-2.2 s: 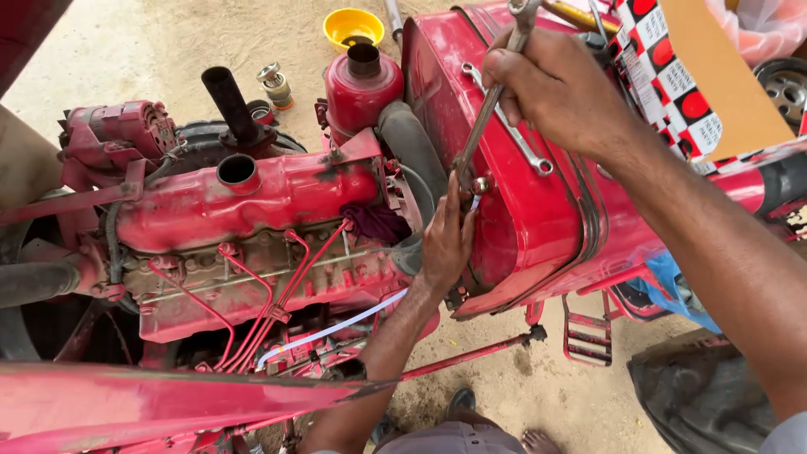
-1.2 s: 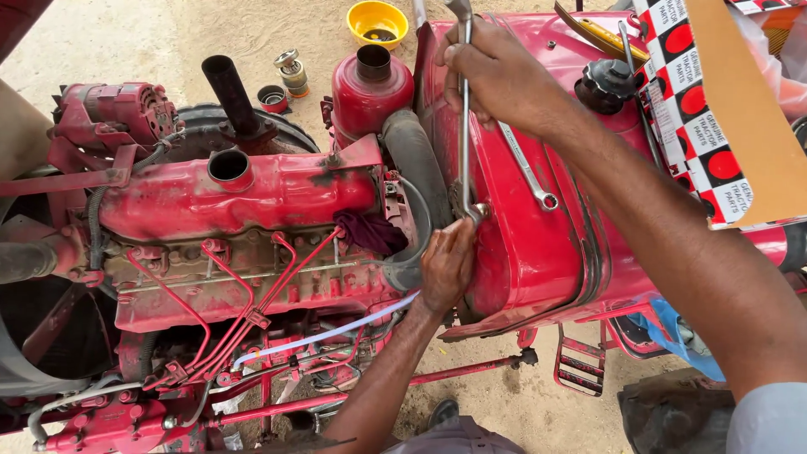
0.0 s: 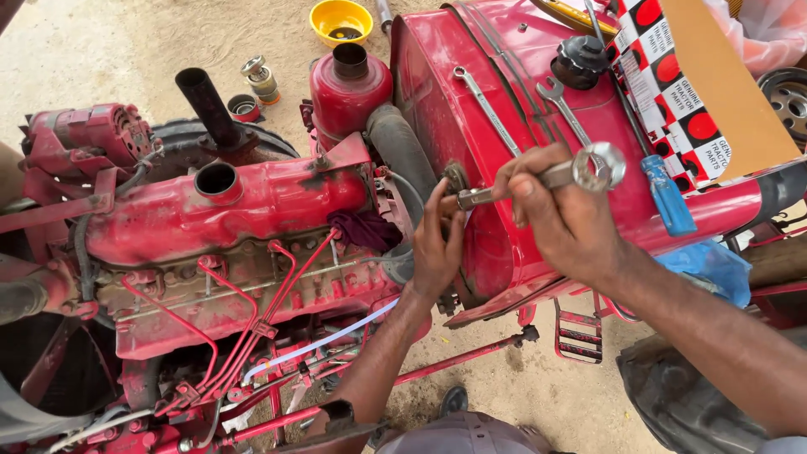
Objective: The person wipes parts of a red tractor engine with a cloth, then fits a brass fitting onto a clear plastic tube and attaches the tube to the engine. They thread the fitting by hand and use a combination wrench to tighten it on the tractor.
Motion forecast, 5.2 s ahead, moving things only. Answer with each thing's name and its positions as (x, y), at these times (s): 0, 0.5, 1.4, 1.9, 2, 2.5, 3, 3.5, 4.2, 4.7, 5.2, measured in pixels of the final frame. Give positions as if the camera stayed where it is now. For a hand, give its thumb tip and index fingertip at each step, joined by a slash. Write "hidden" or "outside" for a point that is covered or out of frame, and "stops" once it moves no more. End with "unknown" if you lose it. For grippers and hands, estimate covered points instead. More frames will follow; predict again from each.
large ring wrench: (530, 184) (475, 125) (523, 208) (479, 111) (482, 123) (497, 172) (521, 250) (492, 143) (508, 182) (518, 206) (507, 204)
left hand: (460, 214)/(453, 187) (447, 200)/(457, 186) (451, 197)/(463, 189) (444, 193)/(461, 197) (444, 195)/(460, 194) (445, 194)/(463, 200) (443, 192)/(461, 186) (445, 191)/(456, 195) (465, 202)/(458, 167) (471, 208)/(459, 177) (470, 203)/(460, 169)
right hand: (519, 187)/(517, 187) (468, 79)/(468, 88) (505, 186)/(503, 173) (471, 85)/(469, 74) (473, 106)/(469, 94) (469, 183)/(464, 192) (483, 234)/(481, 226) (465, 150)/(465, 151) (499, 216)/(499, 182) (511, 220)/(507, 198) (498, 163)/(491, 160)

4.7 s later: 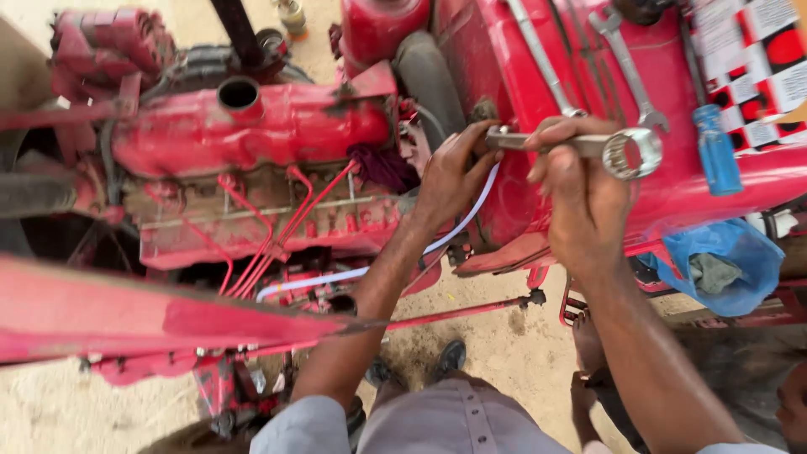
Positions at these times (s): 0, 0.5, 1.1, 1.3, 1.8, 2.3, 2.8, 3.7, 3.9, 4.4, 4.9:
large ring wrench: (561, 144) (551, 139) (549, 117) (530, 49) (512, 38) (524, 60) (494, 53) (528, 71) (527, 79) (551, 138) (570, 145)
left hand: (501, 156)/(493, 121) (501, 151)/(495, 112) (501, 151)/(491, 118) (501, 153)/(490, 139) (501, 157)/(482, 146) (500, 157)/(483, 137) (501, 157)/(478, 156) (497, 154)/(479, 141) (498, 155)/(476, 147) (500, 155)/(480, 149) (471, 152)/(486, 139)
right hand: (552, 158)/(550, 135) (549, 88)/(539, 88) (573, 2)/(551, 17) outside outside outside/(529, 26) outside/(485, 4) (520, 17)/(517, 19) (524, 30)/(521, 32) (541, 155)/(569, 100) (574, 139)/(565, 125)

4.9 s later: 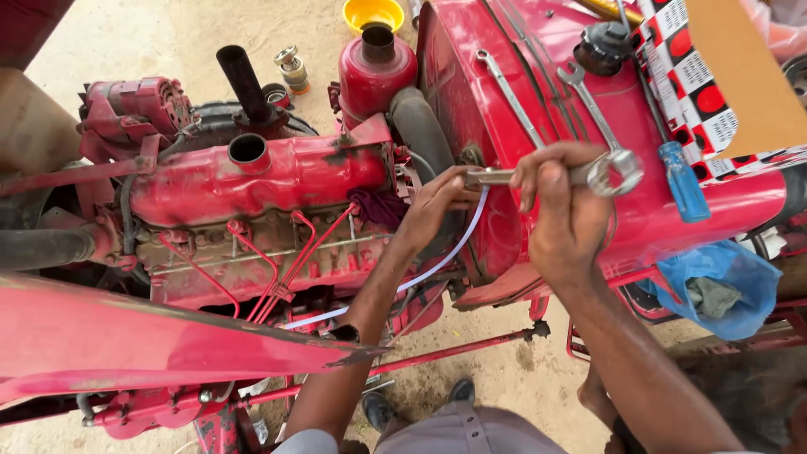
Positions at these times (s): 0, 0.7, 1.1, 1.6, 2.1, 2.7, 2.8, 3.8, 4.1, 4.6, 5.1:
large ring wrench: (542, 178) (492, 104) (496, 108) (500, 134) (485, 102) (476, 87) (479, 86) (488, 91) (489, 84) (500, 100) (506, 114)
left hand: (461, 187)/(474, 174) (461, 176)/(471, 184) (456, 180)/(469, 180) (454, 177)/(468, 176) (463, 175)/(471, 179) (464, 177)/(475, 186) (466, 177)/(477, 185) (493, 195)/(474, 197) (490, 189)/(475, 191) (491, 189)/(476, 188) (497, 194)/(480, 172)
right hand: (545, 173)/(537, 161) (487, 93)/(485, 73) (511, 127)/(519, 52) (514, 148)/(524, 82) (497, 41)/(488, 51) (471, 43)/(459, 37) (477, 48)/(465, 35) (496, 90)/(491, 42) (498, 90)/(495, 36) (508, 104)/(506, 47) (505, 70)/(495, 62)

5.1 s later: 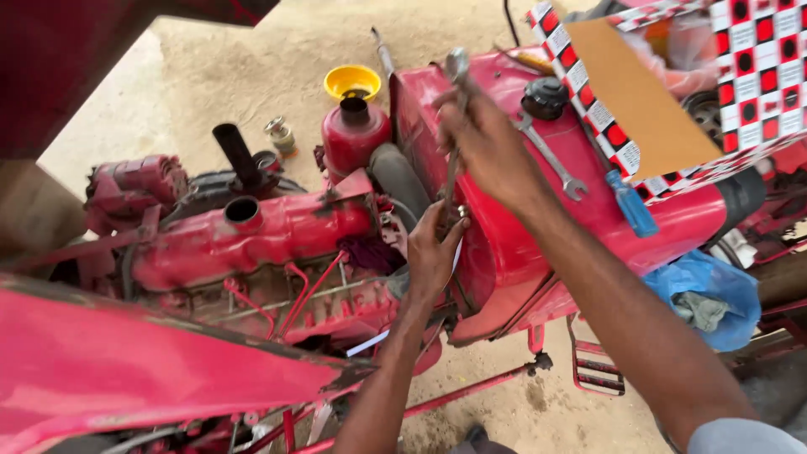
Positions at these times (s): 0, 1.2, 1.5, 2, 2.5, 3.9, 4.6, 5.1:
large ring wrench: (455, 145) (452, 128) (455, 138) (458, 147) (460, 137) (533, 115) (524, 125) (524, 125)
left hand: (465, 216)/(449, 198) (459, 209)/(446, 187) (445, 200)/(456, 205) (441, 204)/(452, 214) (445, 207)/(452, 204) (510, 128)/(505, 100) (385, 203)/(384, 199) (372, 169)/(383, 174)
right hand: (447, 109)/(440, 103) (443, 124)/(436, 90) (459, 133)/(454, 84) (464, 155)/(454, 105) (461, 107)/(452, 110) (545, 164)/(554, 137) (444, 249)/(435, 242) (415, 283)/(411, 275)

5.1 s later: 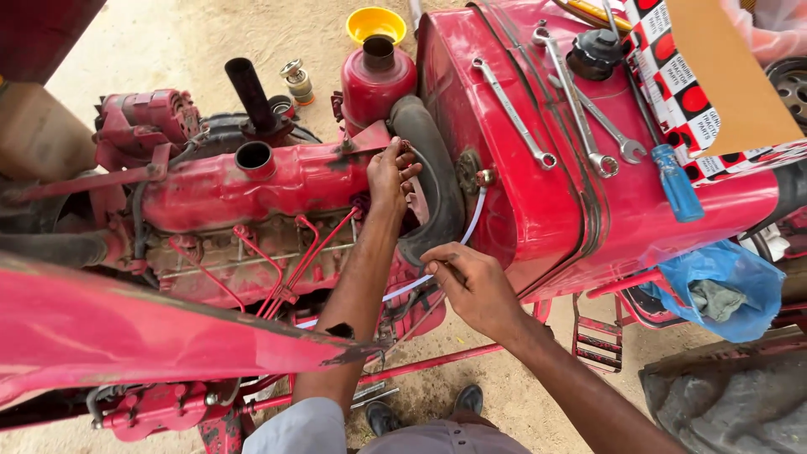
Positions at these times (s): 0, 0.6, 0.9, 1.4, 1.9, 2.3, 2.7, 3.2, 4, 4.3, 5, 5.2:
thin dark hose with red metal fitting: (429, 183) (435, 210) (462, 216) (470, 210) (470, 209) (471, 210) (467, 208) (474, 205) stops
left hand: (394, 139)/(404, 146) (420, 179)/(434, 181) (451, 190)/(461, 187) (462, 184)/(466, 181) (463, 188)/(464, 175) (462, 184)/(462, 183) (463, 182)/(466, 182) (466, 189)/(466, 178) (465, 189)/(464, 194) (465, 191)/(463, 180) (464, 189)/(462, 195) (473, 192)/(470, 182)
right hand: (432, 267)/(428, 257) (442, 237)/(449, 216) (464, 231)/(455, 228) (472, 228)/(463, 223) (469, 227)/(464, 220) (469, 226)/(466, 220) (460, 231)/(460, 223) (472, 221)/(464, 213) (477, 218)/(472, 208) stops

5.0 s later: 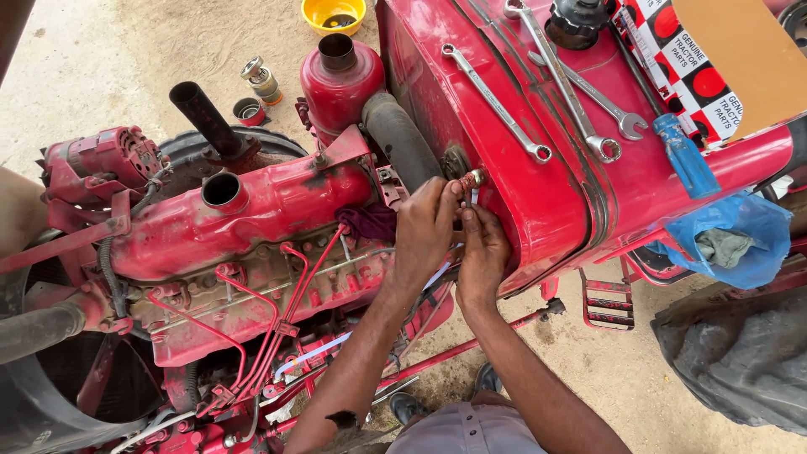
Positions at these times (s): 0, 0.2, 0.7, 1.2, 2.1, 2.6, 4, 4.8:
slim ring wrench: (494, 102) (494, 102) (494, 102) (494, 102) (477, 75) (463, 72) (412, 110) (471, 131)
thin dark hose with red metal fitting: (465, 198) (468, 196) (463, 197) (469, 196) (466, 198) (458, 191) (445, 199) (453, 200)
left hand: (451, 185)/(449, 192) (461, 191)/(456, 179) (455, 180)/(451, 189) (470, 183)/(459, 180) (460, 185)/(455, 183) (454, 184)/(454, 193) (439, 184)/(448, 185) (437, 183)/(447, 178)
right hand: (468, 214)/(462, 206) (470, 214)/(463, 204) (462, 237)/(474, 211) (540, 177)/(533, 168) (474, 77)/(472, 84) (449, 78)/(437, 80) (405, 109)/(396, 106) (454, 124)/(450, 139)

